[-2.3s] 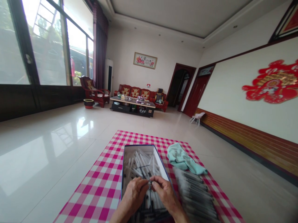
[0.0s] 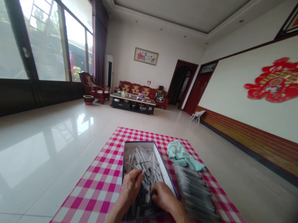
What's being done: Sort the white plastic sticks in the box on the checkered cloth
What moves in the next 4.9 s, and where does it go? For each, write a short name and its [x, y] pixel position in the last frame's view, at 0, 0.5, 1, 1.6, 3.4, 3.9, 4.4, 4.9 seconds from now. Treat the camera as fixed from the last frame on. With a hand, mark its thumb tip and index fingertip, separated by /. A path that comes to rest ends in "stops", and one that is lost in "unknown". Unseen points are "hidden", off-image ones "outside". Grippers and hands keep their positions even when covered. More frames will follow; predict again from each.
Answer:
translucent white pen barrel: [141, 172] [146, 176] [147, 179] [147, 179] [135, 165] [137, 166] [136, 166] [142, 169]
left hand: [142, 173]/[144, 173] [145, 177]/[147, 182] [147, 180]/[148, 187] [147, 181]/[147, 188] [137, 167]/[139, 164] [139, 168]/[140, 164] [139, 168]/[140, 164] [143, 172]/[145, 168]
right hand: [158, 198]/[151, 199] [155, 180]/[155, 179] [153, 181]/[154, 178] [152, 182]/[152, 181] unknown

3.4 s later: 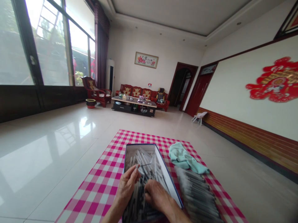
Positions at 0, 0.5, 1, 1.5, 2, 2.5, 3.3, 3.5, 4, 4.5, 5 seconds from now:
translucent white pen barrel: [136, 168] [138, 168] [138, 169] [143, 171] [145, 173] [145, 175] stops
left hand: [139, 169]/[141, 167] [140, 170]/[142, 167] [140, 170]/[142, 167] [144, 174]/[146, 170] [144, 177]/[148, 173] [145, 178]/[149, 177] [146, 179]/[149, 184] [147, 179]/[149, 183] [147, 179]/[150, 184] [147, 180]/[150, 185] [146, 180]/[150, 180]

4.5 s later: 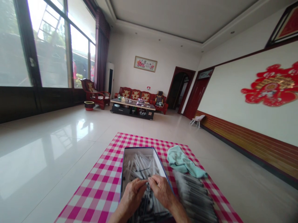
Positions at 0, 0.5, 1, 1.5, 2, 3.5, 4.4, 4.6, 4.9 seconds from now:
translucent white pen barrel: [146, 181] [144, 180] [143, 174] [135, 166] [130, 164] [129, 165] [141, 170] stops
left hand: [145, 184]/[148, 190] [144, 185]/[148, 184] [143, 177]/[146, 182] [137, 169]/[139, 170] [130, 166]/[132, 164] [130, 166]/[130, 164] [140, 171]/[145, 168] [141, 172]/[145, 168] [141, 173]/[144, 172]
right hand: [150, 177]/[152, 189] [148, 176]/[150, 187] [148, 171]/[149, 181] [152, 175]/[152, 181] [147, 195]/[139, 195] [128, 198]/[125, 195] [144, 169]/[143, 167] [145, 170]/[143, 168] [146, 171]/[143, 171]

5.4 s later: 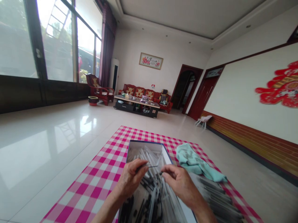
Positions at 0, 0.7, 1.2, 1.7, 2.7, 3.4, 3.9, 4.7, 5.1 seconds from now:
translucent white pen barrel: [145, 165] [141, 159] [141, 160] [139, 156] [139, 157] [141, 159] [147, 165] [149, 169] [149, 170]
left hand: [147, 167]/[149, 166] [143, 162]/[144, 159] [143, 161]/[144, 159] [142, 159]/[143, 158] [142, 159]/[143, 158] [144, 161]/[145, 160] [148, 167]/[152, 165] [150, 171]/[153, 170] [150, 172]/[152, 170]
right hand: [163, 175]/[159, 175] [140, 207]/[128, 211] [129, 205]/[120, 209] [145, 194]/[137, 193] unknown

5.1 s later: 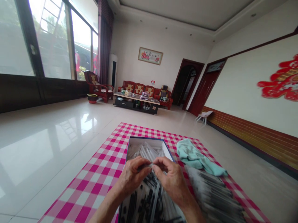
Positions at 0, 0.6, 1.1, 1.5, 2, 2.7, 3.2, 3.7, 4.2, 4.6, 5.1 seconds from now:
translucent white pen barrel: [149, 165] [148, 164] [144, 157] [143, 157] [144, 158] [145, 157] [145, 158] [145, 158] [145, 158] [145, 158] [147, 160]
left hand: [150, 168]/[152, 166] [150, 167]/[153, 168] [146, 159]/[148, 159] [145, 159]/[147, 160] [146, 160]/[147, 159] [146, 160]/[148, 159] [146, 161]/[148, 160] [146, 161]/[147, 159] [146, 161]/[148, 160] [146, 161]/[148, 160] [148, 163]/[151, 163]
right hand: [155, 165]/[154, 165] [168, 166]/[166, 167] [146, 219]/[139, 218] [152, 198]/[148, 199] [159, 198]/[152, 201] [169, 195]/[160, 196] [167, 203]/[158, 201] [174, 214]/[167, 215] [168, 210]/[161, 210] [161, 217]/[152, 214] [161, 183]/[155, 183]

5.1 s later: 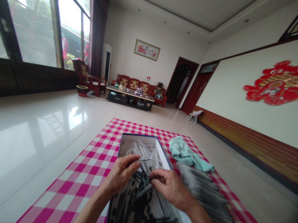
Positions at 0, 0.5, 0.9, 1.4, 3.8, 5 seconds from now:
translucent white pen barrel: [140, 159] [145, 163] [146, 165] [147, 167] [138, 157] [142, 161]
small black pen end cap: [150, 179] [152, 163] [152, 165] [152, 167] [144, 155] [155, 157]
left hand: [141, 162]/[144, 162] [142, 167]/[147, 165] [142, 168]/[148, 166] [143, 170]/[149, 167] [139, 161]/[140, 157] [142, 164]/[145, 161]
right hand: [154, 182]/[147, 182] [154, 163]/[151, 160] [154, 165]/[149, 163] [155, 164]/[153, 172] [119, 203]/[111, 189] [159, 159]/[155, 161]

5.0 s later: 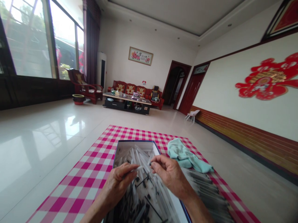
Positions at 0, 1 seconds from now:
right hand: [154, 165]/[150, 167] [141, 177]/[138, 180]

